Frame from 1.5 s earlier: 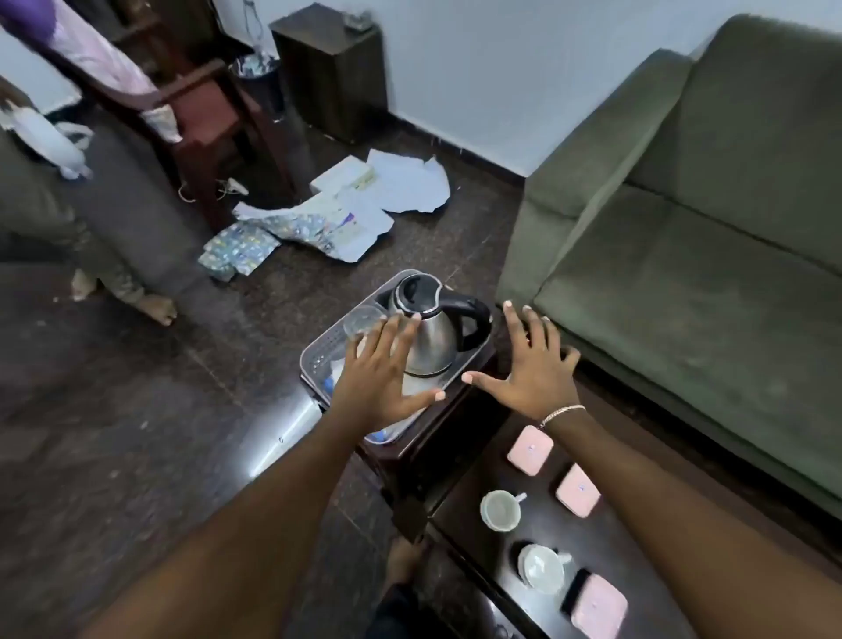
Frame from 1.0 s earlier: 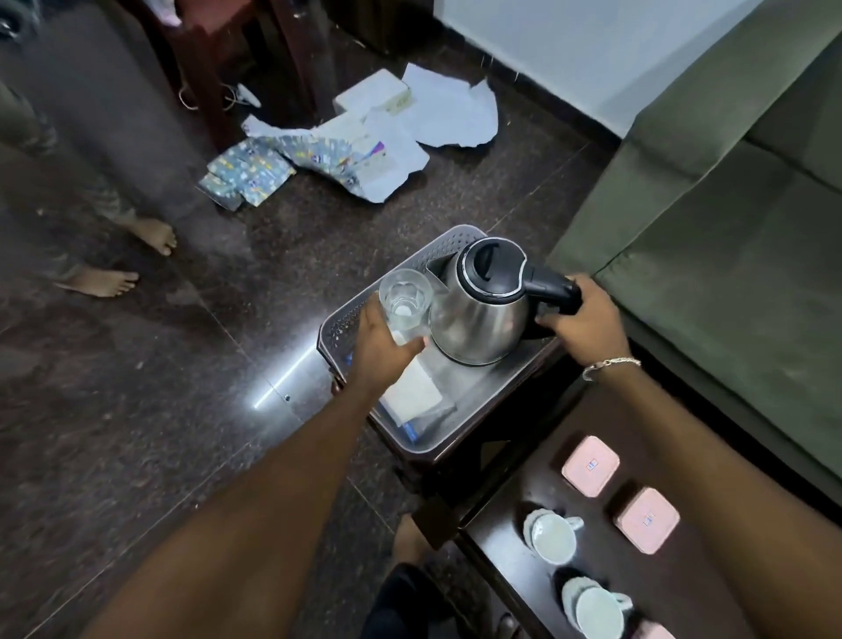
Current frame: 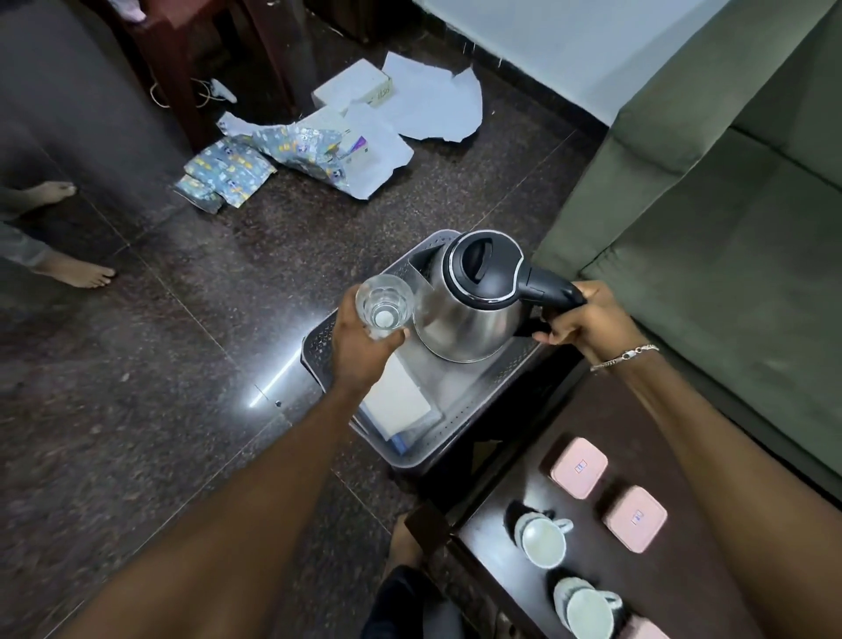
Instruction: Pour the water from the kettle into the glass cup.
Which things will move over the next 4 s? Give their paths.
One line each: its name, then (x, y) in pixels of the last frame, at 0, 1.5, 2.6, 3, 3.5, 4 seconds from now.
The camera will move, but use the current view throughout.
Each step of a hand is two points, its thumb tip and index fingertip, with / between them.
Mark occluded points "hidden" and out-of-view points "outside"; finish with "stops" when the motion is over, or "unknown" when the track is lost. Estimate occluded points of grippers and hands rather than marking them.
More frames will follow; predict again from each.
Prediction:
steel electric kettle: (474, 296) outside outside outside outside outside
clear drinking glass: (384, 306) (779, 617) (758, 621) stops
left hand: (405, 336)/(371, 295) outside/(758, 579) outside/(718, 565) outside/(719, 567) outside/(725, 576) outside/(744, 589)
right hand: (555, 338)/(559, 319) outside outside outside outside outside

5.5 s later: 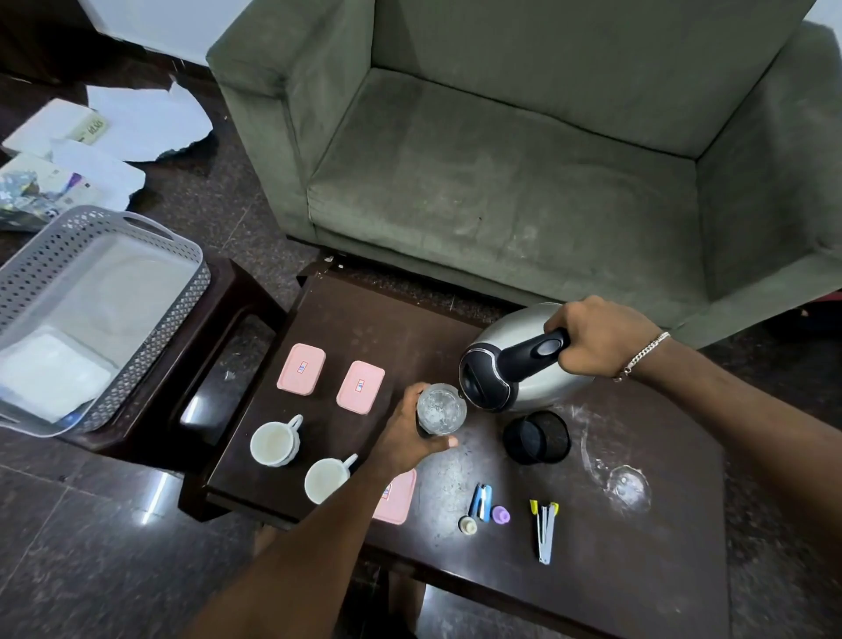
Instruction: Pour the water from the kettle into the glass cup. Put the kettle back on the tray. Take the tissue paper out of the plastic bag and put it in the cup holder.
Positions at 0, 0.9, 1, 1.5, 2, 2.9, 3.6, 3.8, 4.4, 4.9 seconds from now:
steel electric kettle: (518, 360) (482, 311) (462, 296) (264, 222) (31, 206) (90, 249) (97, 256) stops
clear zip bag with blue seal: (50, 377) (50, 377) (50, 377) (50, 377) (50, 377) (50, 377) (50, 377) (47, 369) (18, 322) (94, 317)
white tissue paper: (50, 374) (50, 374) (50, 374) (50, 374) (50, 374) (50, 374) (50, 374) (46, 369) (19, 312) (99, 305)
left hand: (454, 447)/(432, 393) (465, 371)/(430, 285) (451, 357)/(414, 267) (258, 291)/(201, 187) (9, 273)/outside (69, 290)/(30, 222) (44, 375)/(11, 338) (50, 369)/(14, 352) (23, 333)/(20, 338) (69, 317)/(34, 316)
right hand: (578, 352)/(576, 345) (580, 324)/(577, 316) (561, 310)/(558, 303) (364, 221)/(354, 203) (115, 190)/(91, 183) (147, 248)/(149, 237) (40, 345)/(34, 320) (25, 386)/(55, 360) (32, 352)/(36, 341) (132, 303)/(119, 291)

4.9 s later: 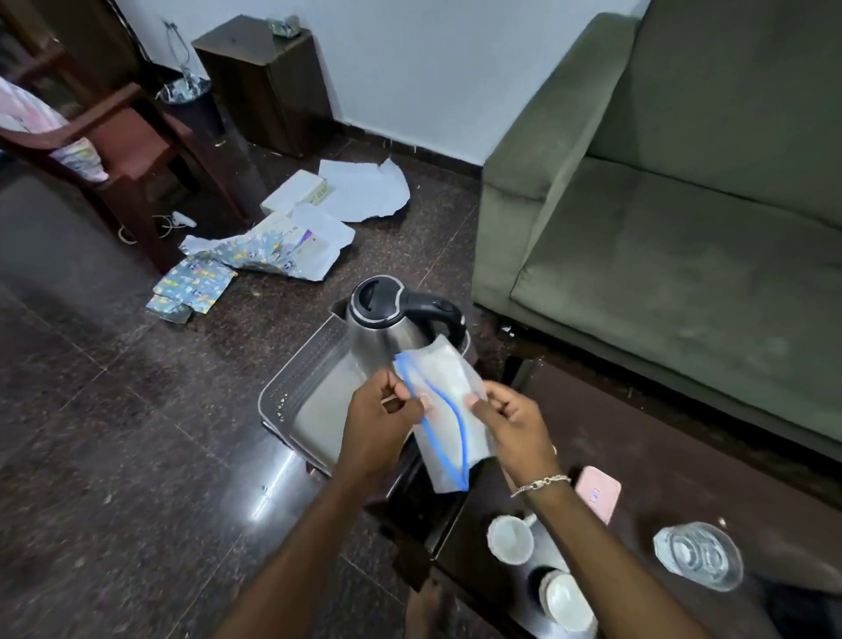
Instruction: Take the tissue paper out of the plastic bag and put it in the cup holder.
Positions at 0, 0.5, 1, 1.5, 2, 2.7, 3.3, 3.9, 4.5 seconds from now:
clear zip bag with blue seal: (442, 412) (620, 415) (771, 453) (783, 475) (699, 454) (707, 451) (724, 483) (734, 503) (829, 506)
white tissue paper: (447, 402) (620, 412) (766, 485) (765, 459) (764, 435) outside outside outside outside
left hand: (422, 408)/(406, 406) (580, 393)/(603, 363) (735, 429)/(782, 379) (735, 456)/(781, 416) (661, 423)/(695, 378) (669, 418)/(692, 378) (686, 448)/(713, 413) (700, 467)/(729, 436) (786, 459)/(781, 414)
right hand: (466, 402)/(459, 390) (639, 407)/(645, 373) (771, 447)/(729, 436) (726, 444)/(699, 414) (763, 440)/(782, 369) outside outside outside outside

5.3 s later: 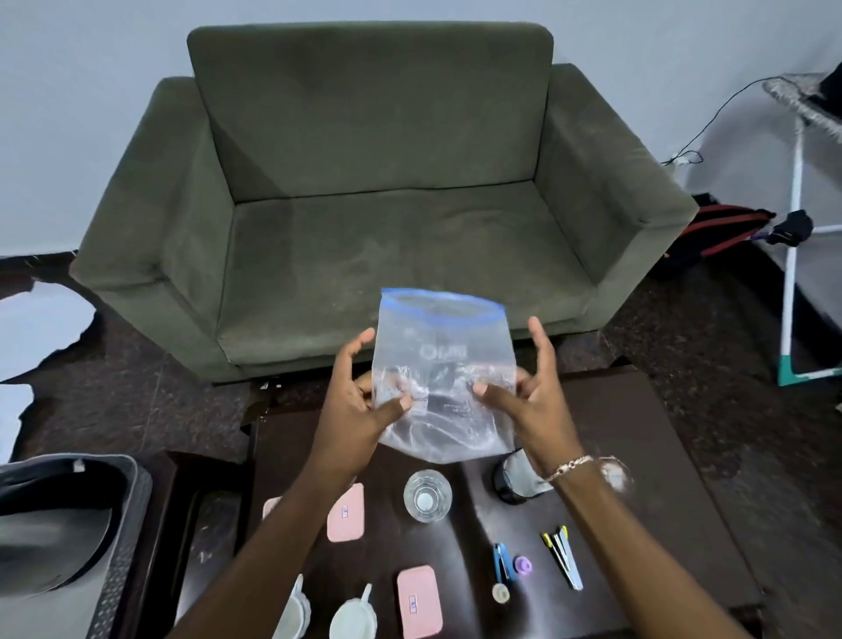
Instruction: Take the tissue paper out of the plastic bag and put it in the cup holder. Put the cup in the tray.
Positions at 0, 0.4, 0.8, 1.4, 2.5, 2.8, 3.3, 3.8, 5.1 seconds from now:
clear zip bag with blue seal: (442, 375) (451, 388) (445, 398) (448, 415) (404, 425) (342, 436) (107, 559) outside outside
left hand: (410, 405)/(376, 336) (409, 395)/(399, 363) (405, 416)/(407, 375) (425, 414)/(428, 395) (379, 450)/(371, 377) (315, 463)/(313, 421) (43, 605)/(27, 590) outside outside
right hand: (473, 389)/(528, 319) (484, 414)/(486, 355) (487, 406)/(490, 372) (486, 383)/(490, 390) (438, 441)/(434, 373) (385, 448)/(382, 398) (195, 540)/(172, 535) outside outside

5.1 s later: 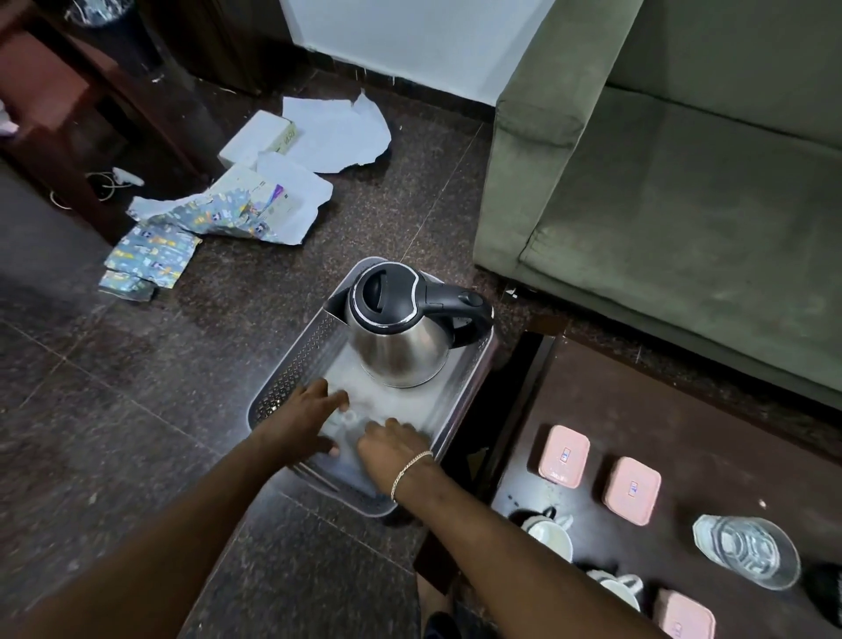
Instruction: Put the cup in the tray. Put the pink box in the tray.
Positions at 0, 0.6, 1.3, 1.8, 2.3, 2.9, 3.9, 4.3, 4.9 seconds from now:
clear zip bag with blue seal: (347, 448) (365, 477) stops
white teacup: (549, 536) (549, 536) (546, 546) (366, 413) (338, 361) (332, 352) stops
white teacup: (617, 589) (617, 589) (602, 599) (469, 445) (415, 403) stops
small pink box: (563, 456) (563, 456) (563, 456) (563, 456) (563, 456) (563, 456) (575, 463) (571, 476) (351, 451)
small pink box: (633, 489) (633, 489) (633, 489) (633, 489) (633, 489) (633, 489) (625, 487) (622, 494) (408, 468)
left hand: (338, 450)/(346, 405) (552, 571)/(550, 516) (550, 577)/(571, 526) (381, 447)/(376, 387) (340, 382)/(342, 336) (346, 385)/(336, 334) (557, 499)/(582, 427) (561, 502)/(587, 440) (342, 490)/(371, 408)
right hand: (379, 458)/(372, 440) (629, 595)/(627, 575) (599, 623)/(600, 562) (460, 477)/(473, 417) (404, 433)/(419, 386) (406, 433)/(420, 393) (620, 524)/(644, 461) (614, 532)/(639, 464) (393, 528)/(423, 436)

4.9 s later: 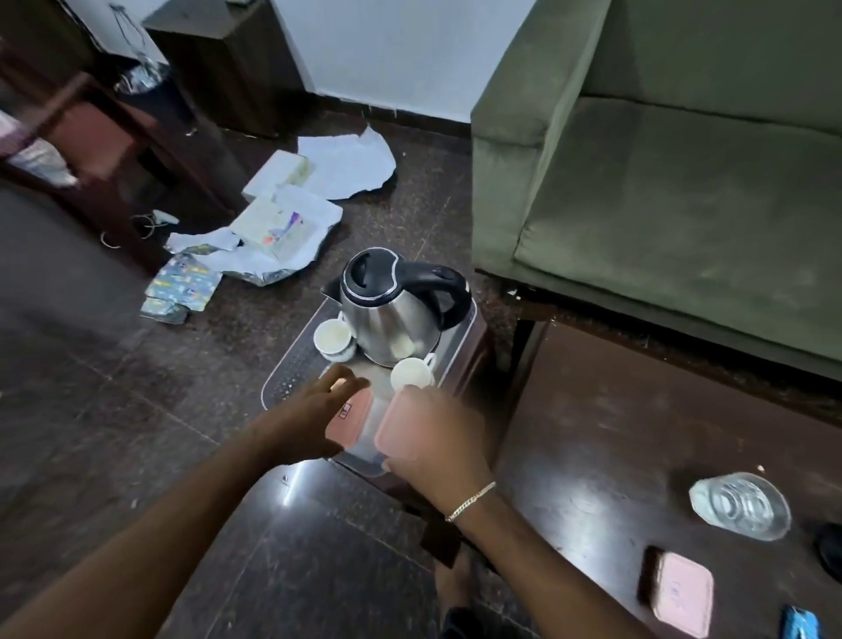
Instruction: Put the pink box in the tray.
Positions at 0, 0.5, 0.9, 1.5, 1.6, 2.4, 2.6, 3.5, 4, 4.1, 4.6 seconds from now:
small pink box: (397, 426) (379, 432) (384, 431) (377, 434) stops
small pink box: (683, 593) (683, 593) (683, 593) (683, 593) (683, 593) (693, 600) (701, 601) (356, 422) (307, 402) (311, 401) (325, 397)
bunch of pens with yellow caps: outside outside outside outside outside outside outside (453, 411) (378, 410) stops
left hand: (341, 450)/(366, 378) (332, 448)/(370, 386) (334, 449)/(374, 385) (582, 541)/(571, 473) (636, 585)/(627, 509) (682, 638)/(703, 554) (688, 633)/(713, 554) (350, 464)/(364, 382) (286, 424)/(325, 372) (291, 419)/(326, 373) (307, 408)/(335, 361)
right hand: (382, 472)/(407, 393) (366, 467)/(389, 424) (382, 447)/(391, 436) (604, 553)/(604, 527) (672, 583)/(673, 558) outside outside (442, 428)/(447, 394) (371, 419)/(385, 403) (371, 418)/(384, 405) (367, 412)/(389, 405)

